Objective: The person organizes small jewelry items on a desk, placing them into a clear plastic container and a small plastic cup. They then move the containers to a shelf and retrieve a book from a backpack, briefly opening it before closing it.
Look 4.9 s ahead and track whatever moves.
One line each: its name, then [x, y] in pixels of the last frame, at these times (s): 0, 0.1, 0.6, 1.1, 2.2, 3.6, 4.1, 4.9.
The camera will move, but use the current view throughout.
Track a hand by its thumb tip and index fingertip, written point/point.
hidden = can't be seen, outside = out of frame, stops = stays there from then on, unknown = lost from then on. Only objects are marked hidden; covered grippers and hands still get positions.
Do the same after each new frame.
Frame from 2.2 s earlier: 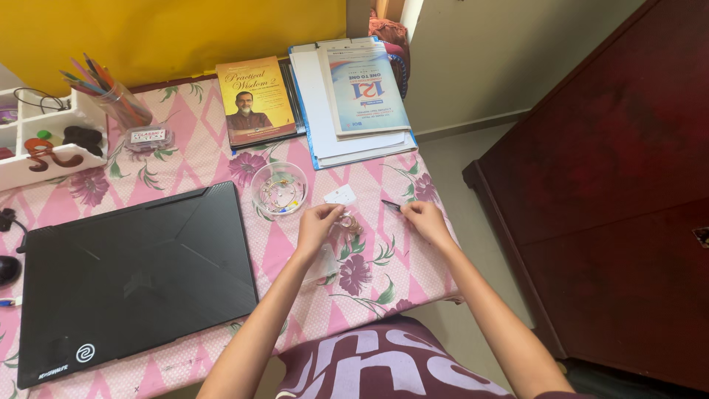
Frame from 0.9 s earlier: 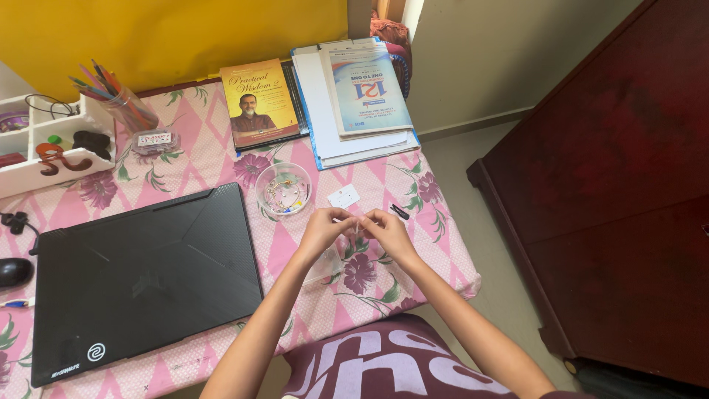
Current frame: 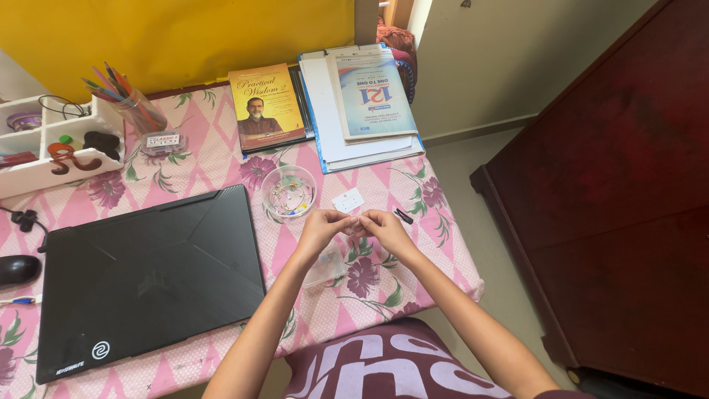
small clear plastic bag: [356, 231] [356, 231] [357, 224] [356, 226] [369, 225] [382, 236] [375, 222] [357, 201]
left hand: [353, 220]/[353, 221] [355, 222]/[352, 223] [355, 219]/[346, 222] [360, 232]/[355, 205] [363, 241]/[366, 213] [386, 254]/[395, 219] [378, 212]/[383, 206] [353, 198]/[361, 192]
right hand: [362, 218]/[357, 225] [361, 217]/[356, 225] [360, 220]/[371, 224] [373, 210]/[366, 207] [376, 224]/[364, 213] [379, 221]/[372, 220] [384, 218]/[371, 216] [371, 223]/[367, 216]

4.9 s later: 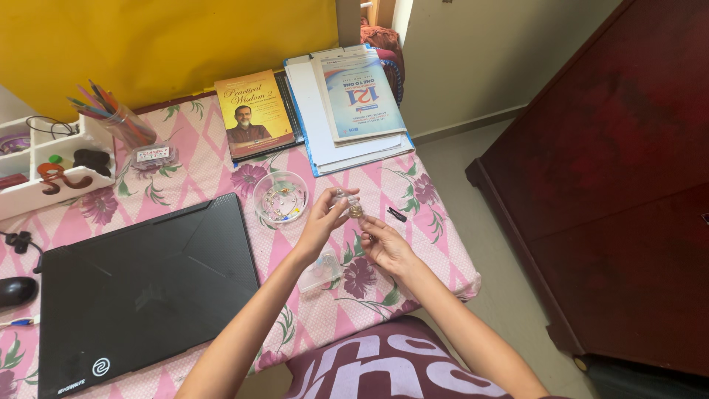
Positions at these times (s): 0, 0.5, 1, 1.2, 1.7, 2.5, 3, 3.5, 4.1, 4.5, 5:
small clear plastic bag: [348, 203] [345, 206] [329, 205] [338, 205] [328, 212] [332, 225] [333, 228] [340, 225] [335, 223] [326, 236] [310, 199]
left hand: [343, 200]/[351, 193] [334, 196]/[339, 194] [329, 200]/[331, 195] [342, 206]/[343, 199] [313, 198]/[324, 191] [320, 212]/[324, 203] [315, 216]/[326, 218] [332, 225]/[328, 227] [316, 218]/[316, 221] [322, 219]/[327, 218] [304, 213]/[292, 209]
right hand: [364, 224]/[360, 217] [363, 216]/[358, 217] [367, 234]/[376, 236] [367, 232]/[376, 232] [370, 221]/[365, 211] [347, 220]/[344, 222] [345, 220]/[343, 221] [352, 215]/[351, 214] [351, 215]/[347, 211] [340, 239]/[340, 236] [398, 223]/[403, 214]

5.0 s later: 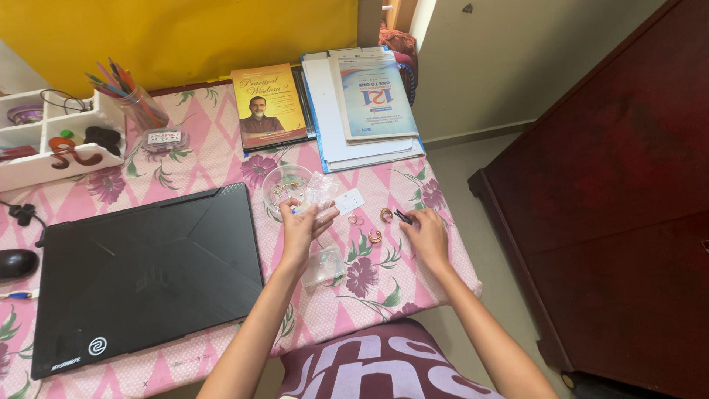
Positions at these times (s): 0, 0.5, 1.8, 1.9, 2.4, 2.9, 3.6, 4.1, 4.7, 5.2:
small clear plastic bag: [320, 193] [338, 192] [335, 210] [334, 212] [328, 217] [351, 200] [340, 206] [292, 195] stops
black hair clip: [404, 217] [364, 199] [339, 210] [337, 212] [326, 212] [370, 194] [304, 182] [305, 191] stops
left hand: [313, 206]/[301, 201] [333, 206]/[338, 200] [330, 210]/[337, 212] [328, 211]/[335, 211] [313, 205]/[320, 207] [305, 205]/[298, 203] [266, 185]/[261, 184] [235, 202]/[230, 205] [268, 203]/[264, 206] [293, 206]/[292, 206]
right hand: [404, 224]/[410, 215] [372, 203]/[372, 202] [344, 209]/[344, 214] [344, 212]/[343, 217] [339, 212]/[334, 216] [378, 202]/[373, 204] [313, 183]/[314, 188] [300, 175]/[312, 175] [295, 195]/[284, 193] [352, 205]/[347, 200]

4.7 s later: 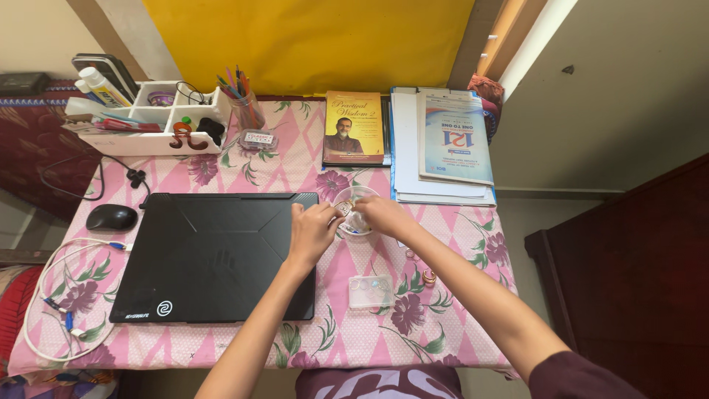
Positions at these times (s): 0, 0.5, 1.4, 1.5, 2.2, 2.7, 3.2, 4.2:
clear rectangular jewelry box: [370, 292] [370, 292] [370, 292] [370, 292] [383, 288] [380, 270] [377, 278] hidden
left hand: [344, 219]/[339, 221] [360, 226]/[359, 226] [369, 238]/[366, 238] [372, 253]/[369, 253] [382, 310]/[386, 271] [378, 286]/[371, 257] [417, 264]/[425, 238] [418, 265]/[416, 261]
right hand: [364, 216]/[354, 212] [421, 240]/[417, 234] [460, 272]/[456, 266] [455, 272]/[454, 266] [418, 272]/[417, 267] [422, 260]/[429, 253] [421, 266]/[425, 255] [428, 267]/[434, 259]

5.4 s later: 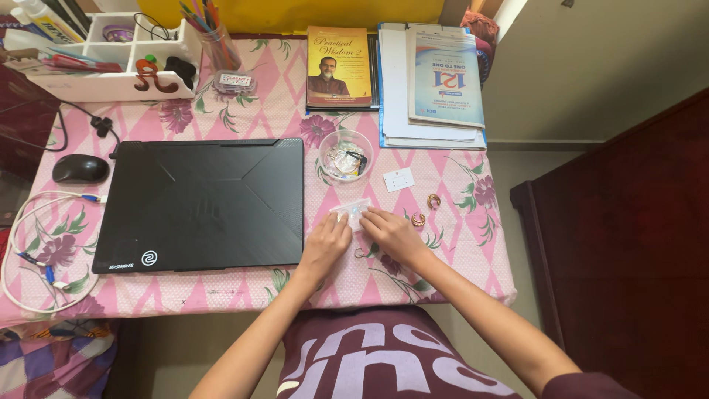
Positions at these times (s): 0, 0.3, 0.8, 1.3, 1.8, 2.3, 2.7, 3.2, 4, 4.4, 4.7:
left hand: [343, 235]/[344, 224] [348, 237]/[346, 225] [345, 238]/[346, 222] [344, 235]/[337, 212] [348, 237]/[321, 192] [350, 240]/[328, 189] stops
right hand: [372, 231]/[364, 217] [372, 233]/[366, 221] [372, 234]/[364, 219] [375, 228]/[365, 215] [367, 191]/[359, 185] [364, 185]/[365, 174] [378, 230]/[358, 222] [377, 227]/[357, 216] [387, 225]/[368, 211] [366, 220]/[369, 216] [367, 218]/[368, 215]

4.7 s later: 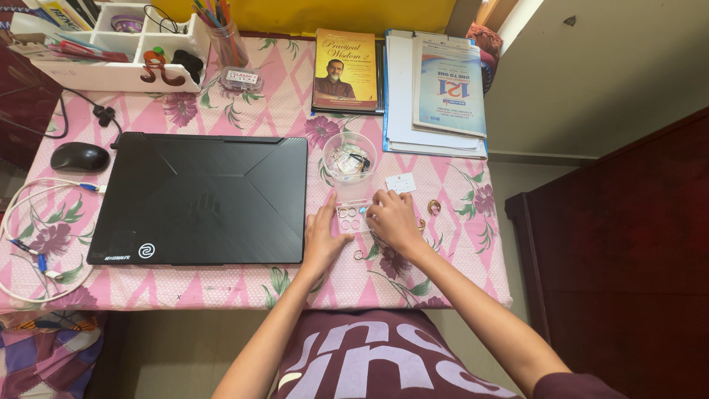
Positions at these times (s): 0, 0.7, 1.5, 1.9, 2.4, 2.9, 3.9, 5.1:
thin metal ring: [358, 255] [358, 255] [358, 255] [358, 255] [358, 255] [358, 255] [353, 238] hidden
right hand: [369, 220]/[370, 216] [390, 217]/[376, 212] [379, 240]/[379, 229] [375, 248]/[376, 245] [372, 225]/[368, 226] [371, 224]/[354, 224] [363, 245]/[358, 242] [378, 231]/[371, 219]

